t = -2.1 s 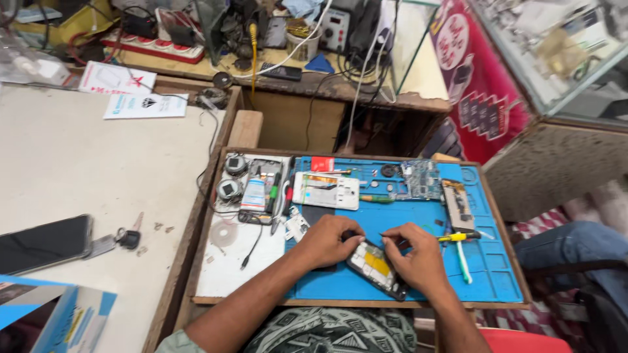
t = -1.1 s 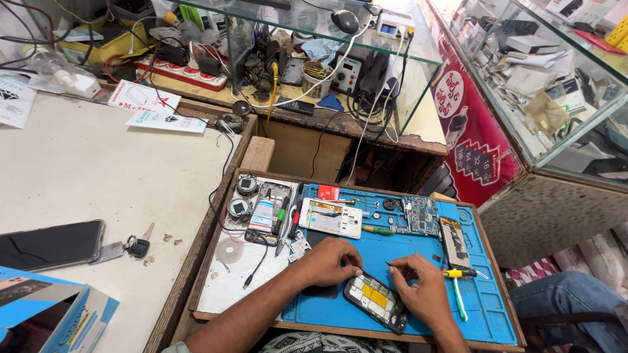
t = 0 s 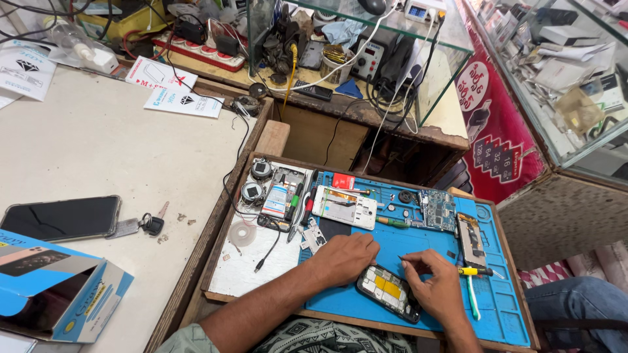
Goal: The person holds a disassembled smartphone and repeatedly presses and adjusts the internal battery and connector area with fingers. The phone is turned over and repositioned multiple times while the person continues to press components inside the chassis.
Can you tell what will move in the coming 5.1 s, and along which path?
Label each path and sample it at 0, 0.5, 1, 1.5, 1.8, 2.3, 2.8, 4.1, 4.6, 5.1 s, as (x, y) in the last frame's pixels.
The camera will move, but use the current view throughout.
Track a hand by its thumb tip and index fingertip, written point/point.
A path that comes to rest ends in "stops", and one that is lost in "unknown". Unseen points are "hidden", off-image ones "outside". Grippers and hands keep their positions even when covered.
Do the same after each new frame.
left hand: (375, 264)/(368, 255) (376, 263)/(369, 256) (378, 263)/(372, 257) (373, 261)/(370, 256) (374, 254)/(371, 250) (375, 254)/(371, 250) (369, 223)/(367, 201) (370, 265)/(364, 257) (373, 263)/(367, 255) (373, 261)/(373, 254)

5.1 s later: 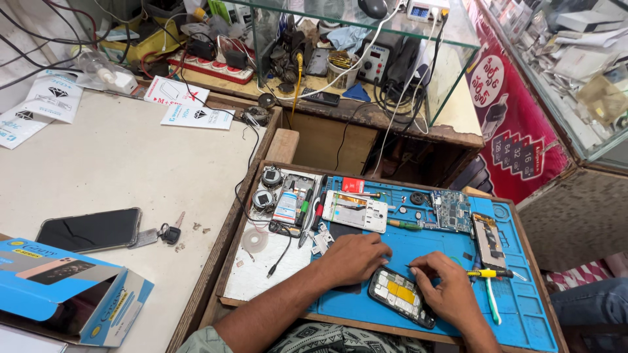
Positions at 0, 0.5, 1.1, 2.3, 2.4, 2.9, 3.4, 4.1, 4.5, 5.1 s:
disassembled black smartphone with yellow tape: (402, 297) (402, 297) (402, 297) (406, 291) (406, 290) (410, 290) (410, 286) (409, 289) stops
tiny dark phone part: (408, 266) (408, 267) (406, 268) (406, 262) (403, 260) (398, 256) hidden hidden hidden hidden
left hand: (386, 264)/(386, 257) (382, 275)/(379, 269) (383, 270)/(380, 266) (380, 311)/(390, 263) (381, 306)/(392, 259) (383, 300)/(392, 255) (383, 298)/(391, 255) (384, 302)/(391, 258) (386, 303)/(394, 260) (383, 310)/(392, 265)
right hand: (413, 271)/(413, 266) (413, 272)/(412, 268) (413, 274)/(414, 270) (412, 271)/(410, 260) (409, 269)/(407, 259) (404, 263)/(404, 255) (401, 267)/(401, 264) (401, 269)/(400, 262) (398, 270)/(400, 263) (401, 277)/(402, 269)

